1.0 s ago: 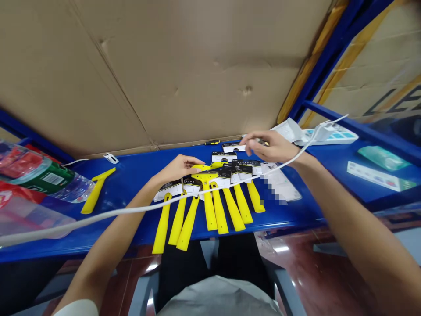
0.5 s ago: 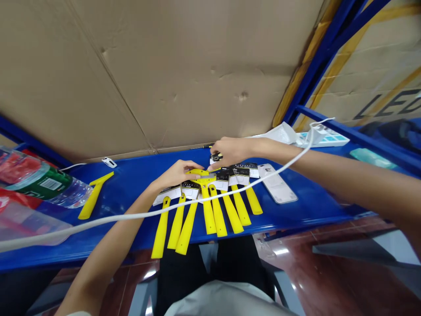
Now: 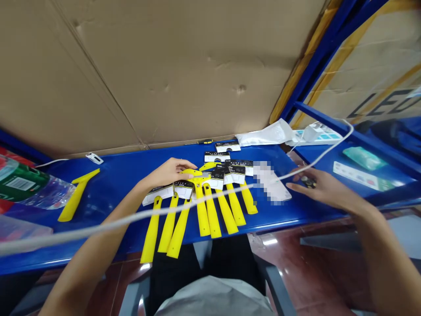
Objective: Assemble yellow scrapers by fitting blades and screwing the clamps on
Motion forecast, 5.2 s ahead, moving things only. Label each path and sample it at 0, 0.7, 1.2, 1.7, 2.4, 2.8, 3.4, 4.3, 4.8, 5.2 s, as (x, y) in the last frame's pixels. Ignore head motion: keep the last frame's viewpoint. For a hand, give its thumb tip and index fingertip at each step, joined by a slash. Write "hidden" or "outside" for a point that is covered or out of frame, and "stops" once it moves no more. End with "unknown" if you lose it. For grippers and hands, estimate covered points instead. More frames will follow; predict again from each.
yellow clamp plate: (191, 172) (191, 174) (189, 174) (189, 171) (188, 171) (188, 172) (190, 174) (200, 172) (200, 167) (196, 152)
metal scraper blade: hidden hidden (205, 175) (205, 173) (204, 174) (204, 174) (205, 176) hidden hidden (205, 153)
small black and yellow screwdriver: (307, 182) (307, 188) (306, 189) (303, 194) (301, 194) (301, 194) hidden hidden (301, 192) (302, 193)
left hand: (197, 178)/(198, 170) (198, 177)/(199, 172) (197, 179)/(199, 172) (196, 176)/(198, 169) (195, 176)/(197, 171) (194, 176)/(197, 171) (195, 173)/(192, 174) (204, 177)/(204, 173) (205, 171)/(199, 170) (202, 152)/(199, 152)
right hand: (285, 183)/(290, 178) (286, 190)/(289, 184) (286, 191)/(289, 183) (281, 197)/(287, 181) stops

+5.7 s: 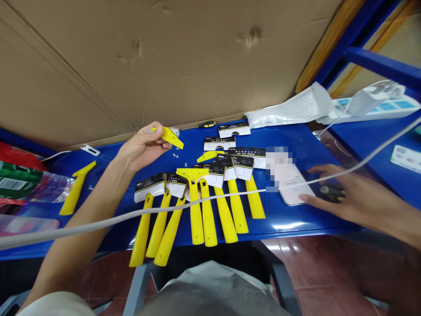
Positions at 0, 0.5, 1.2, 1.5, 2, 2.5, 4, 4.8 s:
yellow scraper handle: (195, 203) (195, 203) (195, 203) (195, 203) (195, 203) (192, 187) (209, 135) (204, 137)
yellow clamp plate: (169, 136) (171, 141) (181, 154) (198, 158) (195, 174) (193, 158) (178, 104) (184, 106)
metal scraper blade: (174, 133) (176, 144) (179, 146) (190, 152) hidden hidden (184, 84) (188, 91)
small black and yellow screwdriver: (331, 192) (335, 191) (327, 176) (331, 172) (285, 128) (266, 139) (205, 102) (206, 111)
left hand: (168, 128)/(160, 133) (175, 122)/(177, 137) (192, 160)/(189, 158) (193, 164)/(188, 162) (191, 175)/(192, 174) (191, 162)/(192, 160) (184, 103)/(186, 82) (183, 99)/(182, 104)
right hand: (299, 193)/(309, 174) (303, 189)/(309, 176) (297, 177)/(303, 167) (298, 169)/(302, 162) (255, 134)/(261, 133) (238, 147)/(245, 144) (172, 102)/(187, 129) (176, 113)/(185, 126)

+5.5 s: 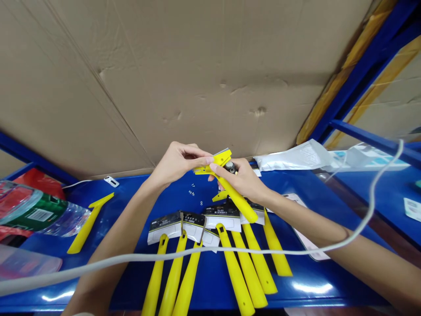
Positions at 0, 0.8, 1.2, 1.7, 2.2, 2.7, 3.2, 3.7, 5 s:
yellow clamp plate: (215, 162) (213, 162) (213, 161) (215, 160) (216, 157) (220, 155) stops
metal scraper blade: (220, 152) (218, 151) (216, 148) (221, 148) (218, 145) (221, 145) (224, 145) (226, 144) (231, 151)
left hand: (216, 160)/(216, 158) (212, 161)/(212, 157) (214, 149)/(209, 152) (212, 151)/(213, 147) (212, 149)/(209, 144) (213, 149)/(210, 145) (217, 153)/(214, 148) (216, 155)/(216, 147) (217, 156)/(212, 153)
right hand: (208, 167)/(212, 176) (208, 170)/(211, 180) (209, 166)/(212, 177) (212, 163)/(212, 176) stops

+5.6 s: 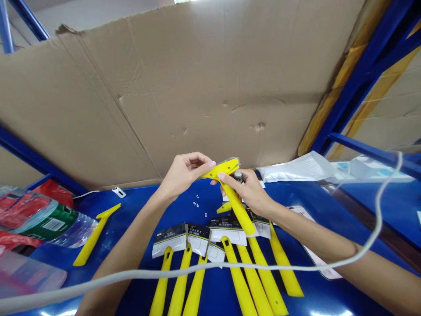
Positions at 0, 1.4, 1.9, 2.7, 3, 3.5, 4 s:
yellow scraper handle: (234, 197) (235, 194) (248, 188) (238, 225) (234, 224) (235, 227) (238, 223)
yellow clamp plate: (221, 168) (224, 165) (243, 154) (221, 189) (218, 192) (222, 192) (224, 188)
metal scraper blade: (230, 160) (224, 158) (242, 144) (221, 182) (218, 185) (222, 186) (224, 181)
small black and yellow screwdriver: (238, 176) (243, 172) (269, 167) (241, 196) (239, 198) (239, 199) (243, 197)
left hand: (219, 164)/(215, 167) (201, 162)/(203, 164) (197, 205)/(195, 200) (209, 214)/(207, 215) (201, 191)/(201, 192) (212, 198)/(212, 200) (201, 198)/(213, 187)
right hand: (218, 173)/(214, 185) (223, 170)/(217, 179) (240, 161)/(234, 169) (221, 193)/(217, 202) (219, 196)/(214, 204) (218, 196)/(218, 203) (223, 192)/(218, 201)

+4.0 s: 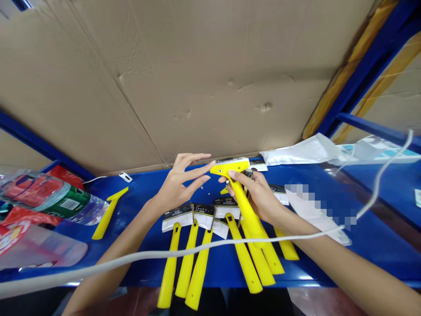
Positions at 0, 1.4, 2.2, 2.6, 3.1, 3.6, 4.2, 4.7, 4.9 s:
yellow scraper handle: (242, 198) (239, 201) (241, 207) (239, 206) (236, 198) (220, 170) (149, 185) (161, 188) (165, 189)
yellow clamp plate: (230, 167) (226, 172) (231, 173) (226, 175) (230, 167) (226, 150) (153, 159) (168, 164) (173, 164)
metal scraper blade: (230, 161) (226, 166) hidden hidden (230, 161) (226, 142) (154, 152) (169, 158) (174, 158)
small black and yellow screwdriver: (248, 175) (243, 178) (240, 180) (239, 179) (245, 174) (239, 164) (202, 173) (204, 175) (205, 175)
left hand: (207, 177)/(218, 166) (212, 172)/(208, 173) (229, 176)/(232, 181) (220, 184)/(233, 179) (230, 204)/(232, 172) (220, 186)/(230, 153) (153, 182)/(148, 159) (166, 186)/(162, 162) (170, 186)/(167, 163)
right hand: (228, 171)/(223, 180) (225, 175)/(222, 183) (220, 180)/(220, 186) (222, 180)/(223, 185) (227, 170)/(228, 178) (217, 160)/(222, 171) (197, 181)/(198, 176) (200, 184)/(199, 179) (201, 184)/(200, 177)

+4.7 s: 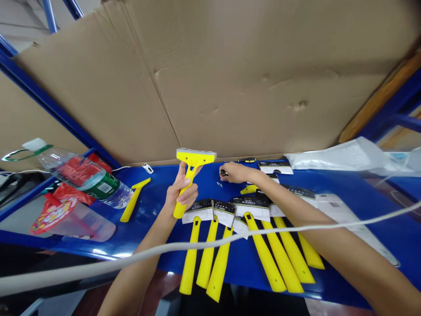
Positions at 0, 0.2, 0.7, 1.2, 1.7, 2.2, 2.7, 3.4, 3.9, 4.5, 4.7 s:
yellow scraper handle: (187, 180) (191, 182) (205, 192) (203, 193) (203, 193) (205, 195) (208, 198) stops
yellow clamp plate: (195, 158) (200, 159) (220, 172) (217, 172) (216, 172) (221, 174) (227, 178) stops
metal scraper blade: (197, 152) (201, 152) (214, 164) (213, 166) (212, 166) (214, 168) hidden hidden hidden hidden hidden
small black and yellow screwdriver: (224, 173) (225, 173) (226, 159) (227, 166) (229, 162) (227, 160) (225, 165) stops
left hand: (192, 178)/(189, 155) (196, 179)/(193, 157) (213, 182)/(214, 168) (208, 181)/(213, 169) (207, 181)/(212, 168) (210, 183)/(216, 170) (215, 186)/(220, 172) (216, 187)/(221, 172) stops
right hand: (219, 181)/(218, 176) (220, 181)/(219, 174) (221, 165)/(219, 167) (226, 172)/(222, 174) (223, 169)/(222, 171) (219, 167)/(219, 168) (216, 172)/(217, 173) (218, 173)/(218, 173) stops

